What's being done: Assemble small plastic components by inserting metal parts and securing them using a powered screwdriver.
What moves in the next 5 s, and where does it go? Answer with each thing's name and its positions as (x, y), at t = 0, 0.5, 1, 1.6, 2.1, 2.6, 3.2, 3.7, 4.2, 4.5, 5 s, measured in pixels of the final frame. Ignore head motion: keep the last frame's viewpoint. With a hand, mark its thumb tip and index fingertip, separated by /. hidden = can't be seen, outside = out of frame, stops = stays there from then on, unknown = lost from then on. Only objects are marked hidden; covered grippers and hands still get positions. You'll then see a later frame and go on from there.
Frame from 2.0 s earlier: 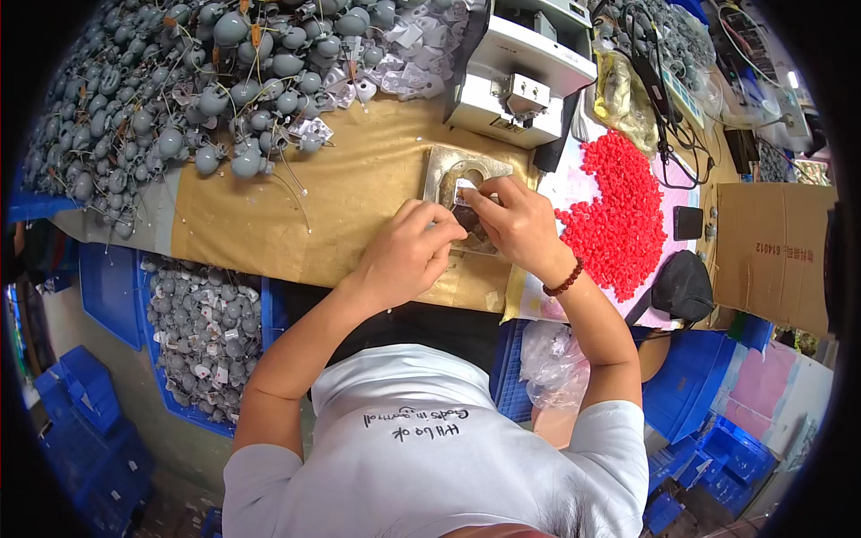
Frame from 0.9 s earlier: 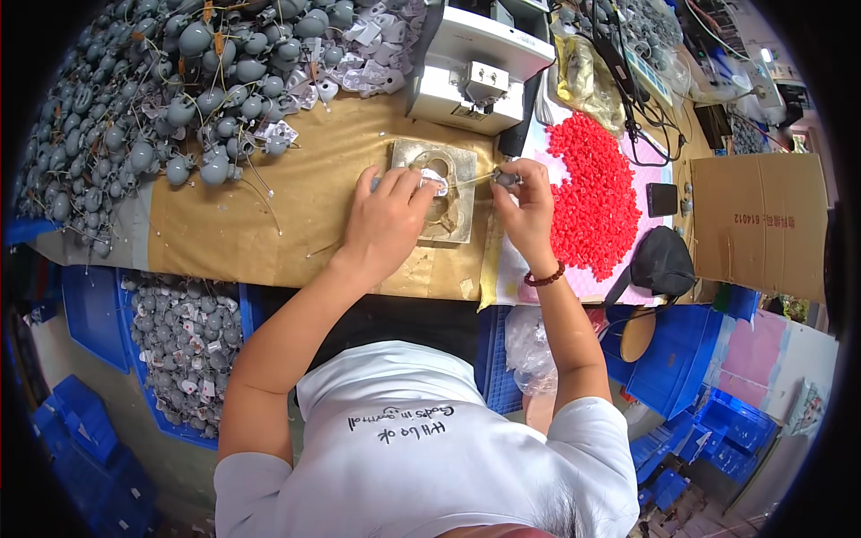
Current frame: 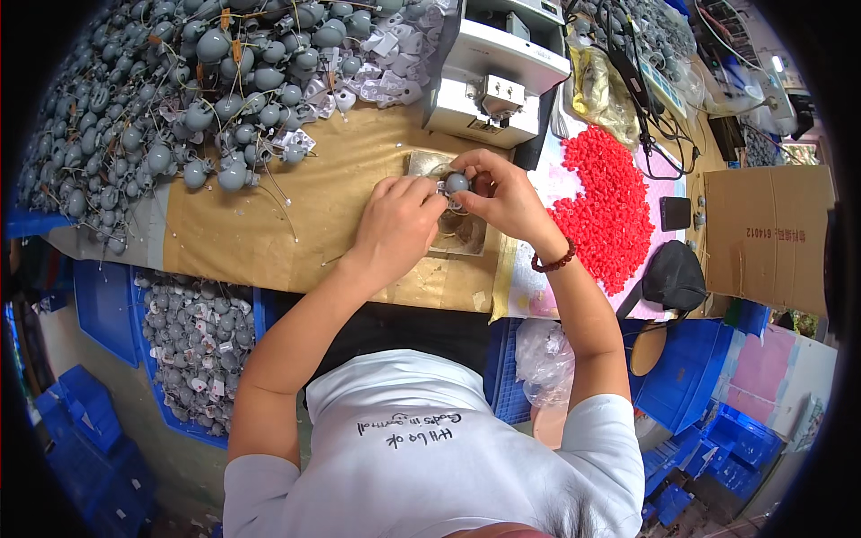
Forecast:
black electric screwdriver: (534, 137) (534, 137) (543, 123) (542, 43) (569, 89) (570, 108) (563, 131) (569, 119) (537, 142) stops
gray corded plastic ball toy: (449, 186) (454, 182) (456, 181) (446, 183) (451, 182) (448, 182) (453, 184) (456, 185) (454, 187) (283, 228) hidden
white plastic plate: (443, 196) (450, 198) (457, 200) (454, 200) (455, 200) (455, 200) (451, 201) (448, 202) (353, 226) (294, 244) hidden
left hand: (430, 217)/(442, 204) (446, 206)/(456, 175) (447, 205)/(454, 177) (447, 205)/(450, 178) (448, 206)/(447, 181) (446, 205)/(448, 182) (445, 205)/(447, 183) (448, 204)/(450, 179) (445, 201)/(447, 176) (287, 255)/(266, 221) (234, 398)/(219, 389)
right hand: (458, 199)/(455, 169) (456, 189)/(453, 153) (539, 99)/(553, 93) (495, 36)/(506, 35) (484, 124)/(530, 56) (470, 148)/(507, 93) (453, 173)/(481, 118) (565, 124)/(572, 114) (488, 137)/(480, 138) (488, 137)/(473, 138) (593, 156)/(582, 154)

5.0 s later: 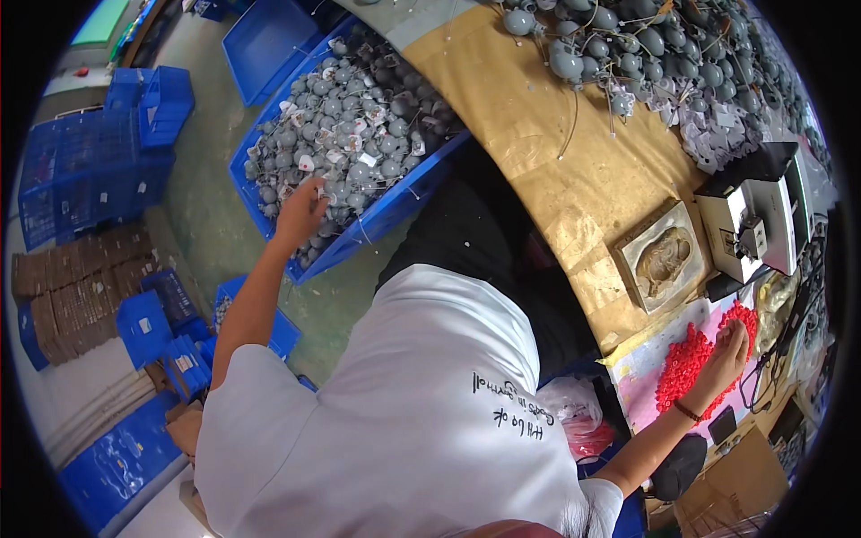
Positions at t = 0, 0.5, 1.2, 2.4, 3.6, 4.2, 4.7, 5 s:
gray corded plastic ball toy: hidden hidden hidden hidden hidden (679, 92) (728, 183) (690, 269)
white plastic plate: hidden hidden hidden (690, 260) (673, 254) stops
left hand: (325, 203)/(322, 185) (324, 234)/(324, 229) (390, 104)/(399, 90) (686, 265)/(685, 251) (632, 149)/(641, 131) (677, 113)/(702, 73) (712, 189)/(764, 172) (694, 288)/(744, 272)
right hand: (742, 332)/(738, 323) (738, 347)/(735, 339) (719, 352)/(725, 342) (710, 338)/(718, 330) (663, 271)/(673, 263) (701, 274)/(721, 263) (717, 265)/(751, 246) (696, 298)/(706, 263)

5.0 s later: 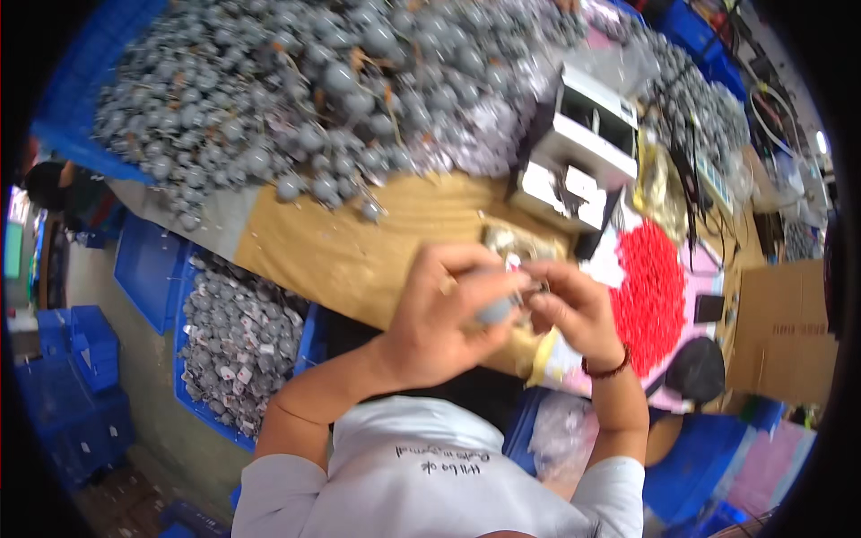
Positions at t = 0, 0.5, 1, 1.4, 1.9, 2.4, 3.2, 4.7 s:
gray corded plastic ball toy: (492, 299) (481, 291) (488, 296) (489, 298) (530, 288) (568, 279) (548, 264) hidden
left hand: (503, 312)/(516, 279) (494, 303)/(490, 273) (498, 306)/(499, 274) (487, 307)/(496, 276) (498, 287)/(513, 270) (498, 286)/(514, 272) (497, 284)/(513, 275) (519, 281)/(531, 257)
right hand: (531, 304)/(520, 270) (529, 281)/(520, 268) (529, 288)/(519, 263) (524, 303)/(516, 269) (581, 295)/(580, 267) (561, 284)/(569, 265) (554, 274)/(553, 244) (626, 207)/(637, 190)

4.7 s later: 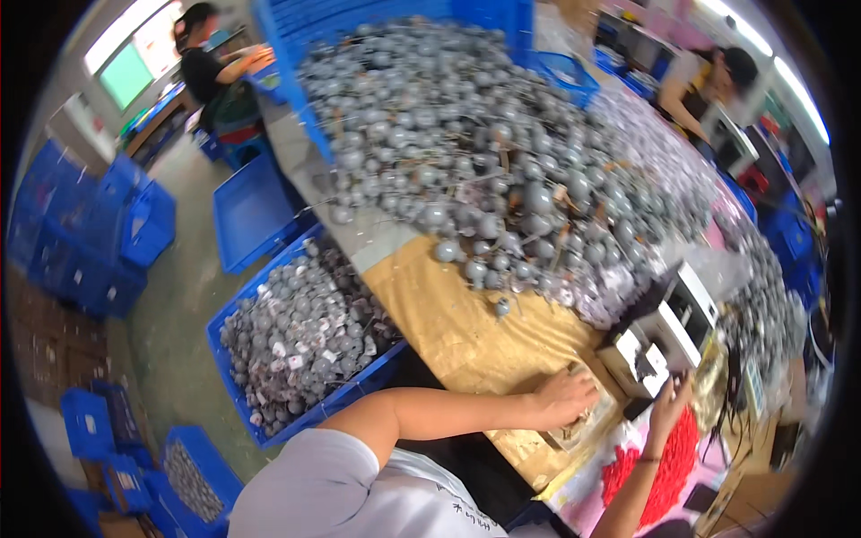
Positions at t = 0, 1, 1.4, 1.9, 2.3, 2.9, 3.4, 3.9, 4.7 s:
black electric screwdriver: (648, 401) (730, 350) (674, 355) (641, 397) (664, 401) (676, 401) hidden hidden (646, 392)
gray corded plastic ball toy: hidden (587, 395) (588, 395) (585, 395) (586, 394) (587, 393) (588, 405) (421, 335) hidden
white plastic plate: hidden hidden (580, 407) (578, 402) (577, 401) (577, 401) (502, 379) (419, 349) hidden
left hand: (572, 412)/(589, 396) (569, 405)/(585, 389) (573, 404)/(588, 389) (574, 404)/(583, 389) (572, 403)/(587, 391) (573, 402)/(588, 386) (575, 411)/(588, 400) (426, 354)/(413, 321) (447, 294)/(449, 284)
right hand: (673, 383)/(688, 371) (714, 327)/(734, 313) (678, 319)/(677, 324) (640, 370)/(663, 349) (595, 387)/(621, 370) (676, 377)/(674, 374) (599, 400)/(602, 394) (658, 382)/(653, 378) (655, 435)/(657, 429)

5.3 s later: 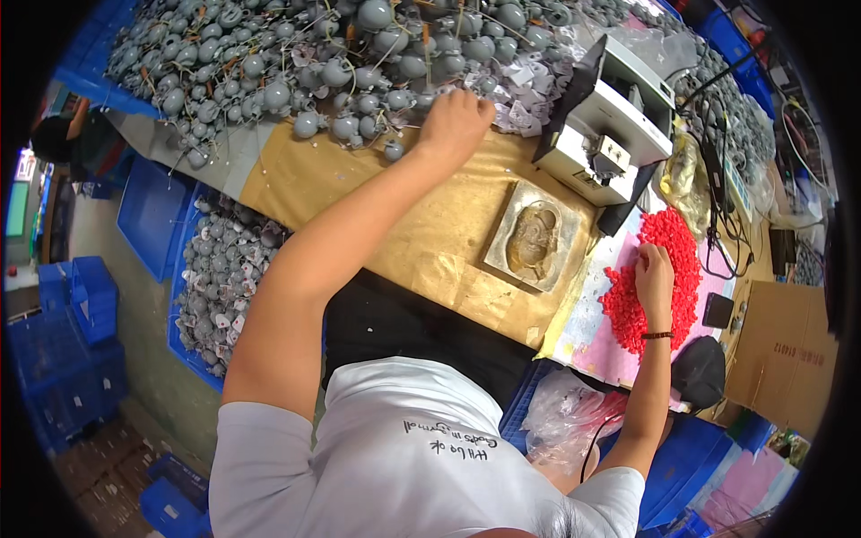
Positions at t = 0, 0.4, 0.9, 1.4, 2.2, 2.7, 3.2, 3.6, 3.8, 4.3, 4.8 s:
white plastic plate: hidden (493, 159) (516, 202) (538, 249) (540, 229) stops
gray corded plastic ball toy: hidden hidden hidden hidden hidden hidden hidden hidden hidden (470, 186) (485, 216)
small red plastic piece: hidden hidden hidden (575, 239) (554, 235) (540, 232) stops
left hand: (468, 122)/(475, 110) (465, 175)/(484, 151) (475, 205)/(487, 188) (520, 252)/(541, 238) (525, 255)/(535, 229) (345, 113)/(339, 105) (292, 63)/(288, 49) (406, 107)/(411, 99) (464, 105)/(474, 92) (466, 164)/(464, 153) (417, 141)/(419, 122)
right hand: (645, 260)/(643, 252) (646, 258)/(645, 250) (613, 256)/(605, 250) (574, 243)/(577, 238) (541, 184)/(538, 165) (511, 151)/(505, 130) (534, 409)/(531, 400) (562, 407)/(563, 402) (554, 415)/(555, 409) (482, 161)/(473, 139) (503, 205)/(492, 195)

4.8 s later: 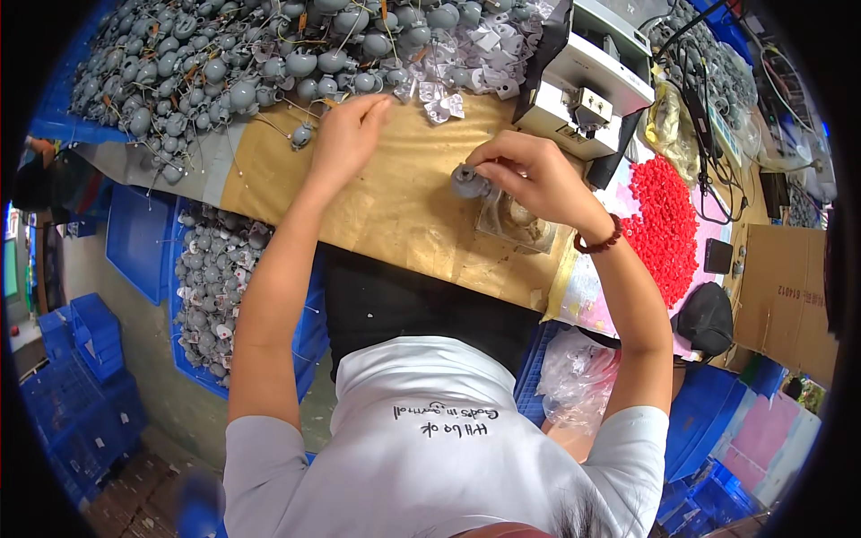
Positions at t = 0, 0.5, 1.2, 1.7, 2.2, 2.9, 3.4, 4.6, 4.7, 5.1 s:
black electric screwdriver: (612, 155) (612, 155) (612, 155) (612, 155) (612, 155) (612, 155) (612, 155) (696, 120) (690, 113) (631, 112)
gray corded plastic ball toy: (470, 182) (498, 233) (509, 203) (515, 180) (511, 182) (513, 182) (513, 183) (534, 178) stops
left hand: (389, 117)/(389, 98) (519, 250)/(513, 200) (526, 222)/(506, 193) (512, 202)/(534, 178) (502, 206)/(527, 194) (504, 208)/(524, 196) (498, 206)/(527, 196) (524, 200)/(535, 175) stops
right hand: (487, 168)/(474, 159) (544, 221)/(533, 202) (540, 213)/(529, 190) (535, 229)/(530, 200) (573, 237)/(582, 223) (579, 190)/(575, 167) (553, 194)/(545, 185) (680, 99)/(699, 94) (677, 87)/(689, 84) (595, 87)/(605, 84)

